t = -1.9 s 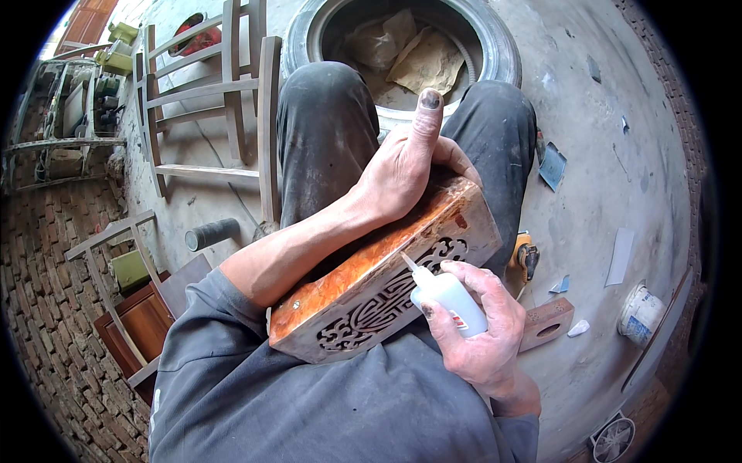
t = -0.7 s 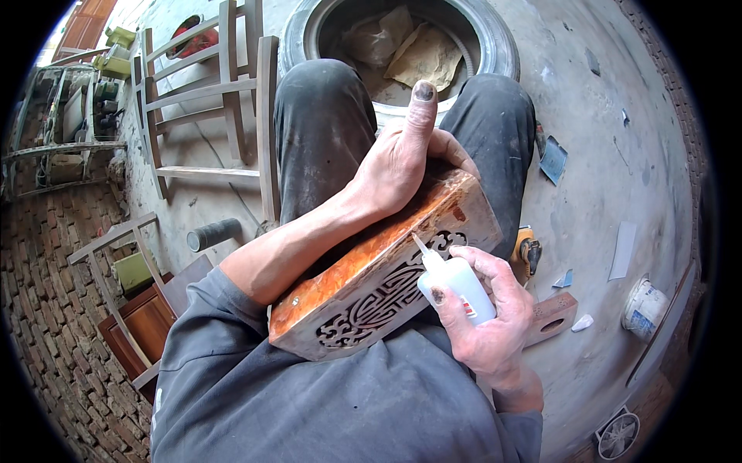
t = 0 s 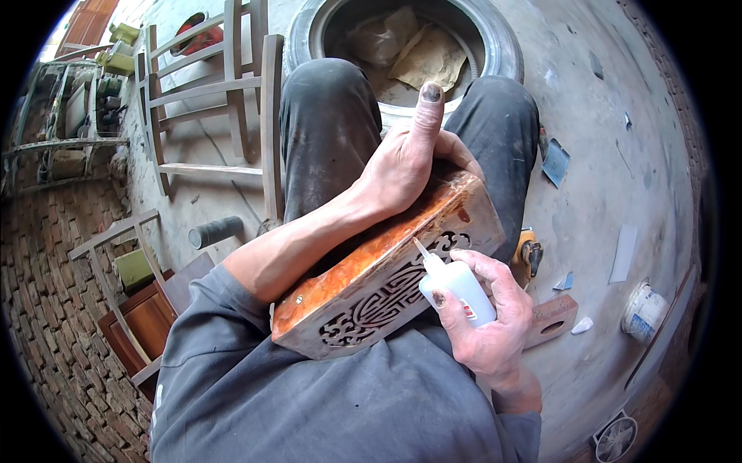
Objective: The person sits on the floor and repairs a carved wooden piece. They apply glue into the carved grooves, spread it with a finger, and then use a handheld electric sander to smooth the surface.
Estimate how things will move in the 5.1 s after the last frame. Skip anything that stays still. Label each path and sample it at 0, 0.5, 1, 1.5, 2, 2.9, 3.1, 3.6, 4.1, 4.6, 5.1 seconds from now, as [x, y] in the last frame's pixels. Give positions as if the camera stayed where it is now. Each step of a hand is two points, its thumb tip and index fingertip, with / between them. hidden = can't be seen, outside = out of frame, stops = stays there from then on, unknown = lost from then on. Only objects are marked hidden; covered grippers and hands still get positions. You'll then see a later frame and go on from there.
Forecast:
carved wooden box: [386, 271] [386, 272] [384, 271] [384, 270] [384, 272] [384, 271] [384, 270] [385, 268] [378, 261] [367, 261] [332, 254]
white glue bottle: [458, 291] [447, 300] [439, 306] [435, 308] [431, 313] [440, 305] [434, 309] [486, 290] [500, 254] [490, 252] [512, 285]
left hand: [429, 83]/[471, 176] [431, 81]/[471, 177] [430, 81]/[471, 176] [429, 81]/[472, 177] [429, 81]/[472, 175] [428, 81]/[470, 177] [428, 81]/[470, 175] [423, 80]/[467, 172] [315, 297]/[325, 197] [342, 331]/[304, 248] [295, 299]/[259, 196]
right hand: [438, 295]/[460, 254] [427, 304]/[448, 261] [419, 309]/[438, 268] [416, 313]/[431, 269] [410, 316]/[426, 275] [421, 311]/[438, 270] [416, 317]/[431, 274] [466, 305]/[498, 255] [502, 268]/[522, 232] [498, 272]/[516, 234] [524, 316]/[553, 261]

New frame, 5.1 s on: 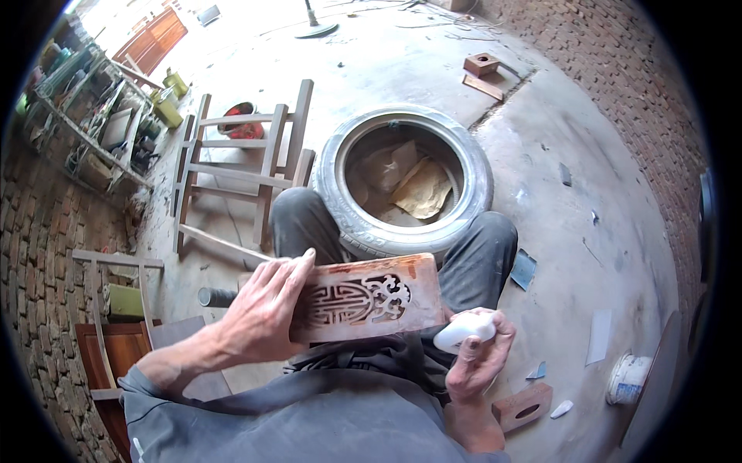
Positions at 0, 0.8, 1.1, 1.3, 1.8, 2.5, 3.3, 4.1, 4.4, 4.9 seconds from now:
carved wooden box: [345, 300] [389, 235] [371, 234] [368, 232] [377, 235] [385, 239] stops
white glue bottle: [466, 331] [512, 311] [493, 308] [485, 310] [482, 307] hidden hidden hidden hidden hidden
wooden-handled scraper chisel: hidden hidden hidden [443, 336] hidden hidden [422, 253] [433, 248] stops
left hand: [308, 336]/[314, 251] [360, 236]/[402, 200] [348, 232]/[387, 202] [341, 222]/[384, 199] [345, 222]/[380, 188] [378, 189]/[371, 188] [368, 176]/[361, 184] stops
right hand: [473, 341]/[493, 309] [508, 311]/[517, 307] [494, 308]/[505, 306] [487, 311]/[497, 308] [472, 327]/[483, 327] [492, 365]/[499, 365] [440, 298]/[434, 267] [444, 292]/[430, 265] stops

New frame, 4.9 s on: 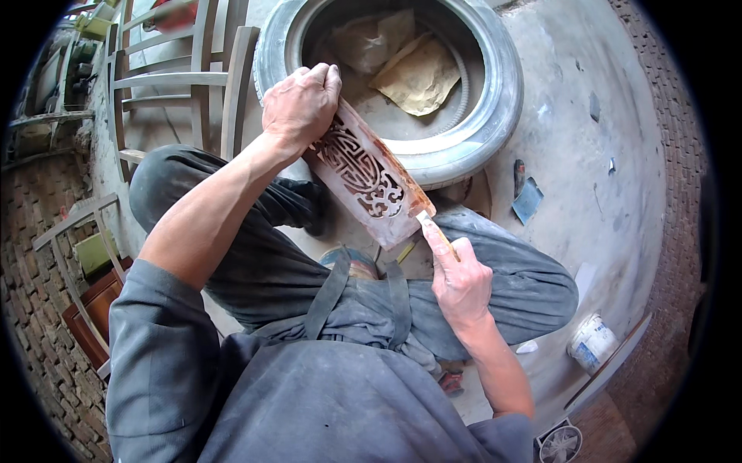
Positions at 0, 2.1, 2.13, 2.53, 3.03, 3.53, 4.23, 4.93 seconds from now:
wooden-handled scraper chisel: [437, 235] [431, 237] [429, 232] [428, 223] [434, 225] [435, 221] [442, 231] [431, 212]
right hand: [438, 251]/[423, 220] [425, 253]/[417, 218] [425, 254]/[418, 219] [425, 240]/[414, 207] [431, 244]/[418, 211] [436, 242]/[420, 211] [436, 248]/[423, 219] [432, 232]/[414, 201]

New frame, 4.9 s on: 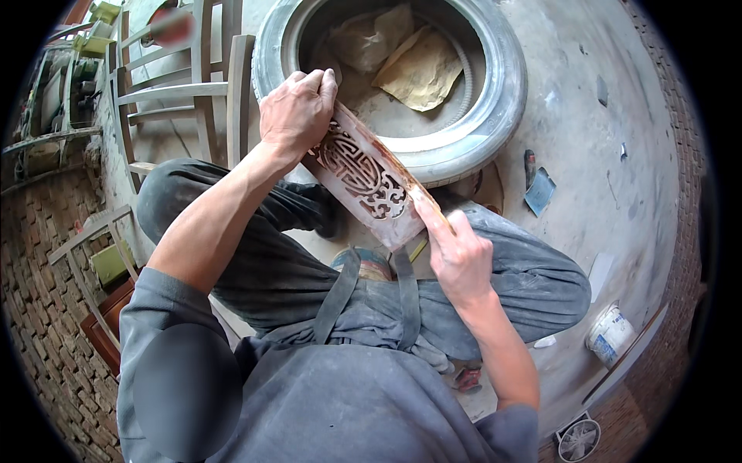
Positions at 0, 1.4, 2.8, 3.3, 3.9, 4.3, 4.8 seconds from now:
wooden-handled scraper chisel: [432, 211] [445, 223] [439, 215] [436, 209] [427, 196] [437, 211] [435, 209]
right hand: [440, 229]/[418, 198] [450, 240]/[437, 213] [446, 236]/[432, 206] [446, 235]/[426, 201] [437, 219]/[411, 185] [447, 234]/[423, 201] [447, 234]/[423, 200]

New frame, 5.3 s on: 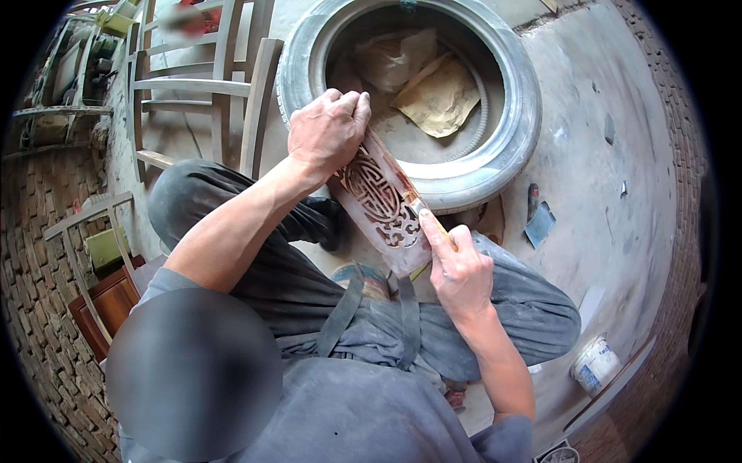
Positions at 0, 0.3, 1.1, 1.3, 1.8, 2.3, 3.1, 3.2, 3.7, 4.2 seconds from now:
carved wooden box: [380, 198] [382, 198] [381, 195] [380, 194] [379, 187] [374, 197] [365, 185] [365, 184] [359, 189] [341, 174]
wooden-handled scraper chisel: [435, 223] [433, 221] [423, 200] [421, 194] [440, 217] [418, 242] hidden hidden hidden hidden
left hand: [365, 98]/[357, 105] [367, 99]/[357, 106] [364, 93]/[356, 101] [356, 89]/[349, 92] [333, 125]/[314, 111] [367, 133]/[361, 129] [359, 111]/[373, 119] [361, 109]/[375, 119] [338, 90]/[354, 128] [321, 84]/[329, 100]
right hand: [440, 249]/[424, 215] [439, 243]/[420, 206] [429, 224]/[408, 186] [428, 217]/[407, 182] [439, 224]/[448, 189] [414, 249]/[418, 222] [483, 309]/[481, 307] [469, 308]/[467, 306] [458, 305]/[457, 302] [438, 303]/[441, 295]

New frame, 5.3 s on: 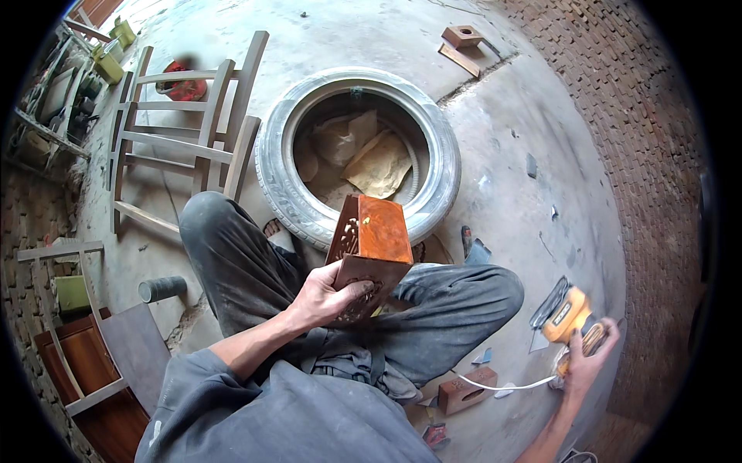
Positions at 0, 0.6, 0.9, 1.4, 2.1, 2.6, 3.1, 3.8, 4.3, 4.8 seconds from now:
carved wooden box: [369, 255] [350, 257] [347, 254] [348, 251] [328, 243] [314, 224] stops
yellow electric sander: [570, 317] [432, 304] [388, 305] [401, 296] [433, 274] [372, 289] [353, 255] [340, 241] [330, 215] [325, 191]
left hand: [366, 286]/[371, 267] [356, 302]/[361, 285] [362, 307]/[369, 288] [363, 293]/[364, 275] [333, 209]/[328, 200] [301, 174]/[302, 175] [302, 176]/[302, 176] [300, 177]/[300, 176] [301, 175]/[301, 172] [283, 172]/[305, 177]
right hand: [577, 336]/[604, 320] [440, 346]/[439, 326] [401, 348]/[385, 342] [412, 335]/[400, 329] [438, 295]/[460, 260] [377, 306]/[388, 273] [358, 266]/[361, 231] [348, 248]/[347, 216] [340, 219]/[340, 186] [334, 185]/[333, 157]

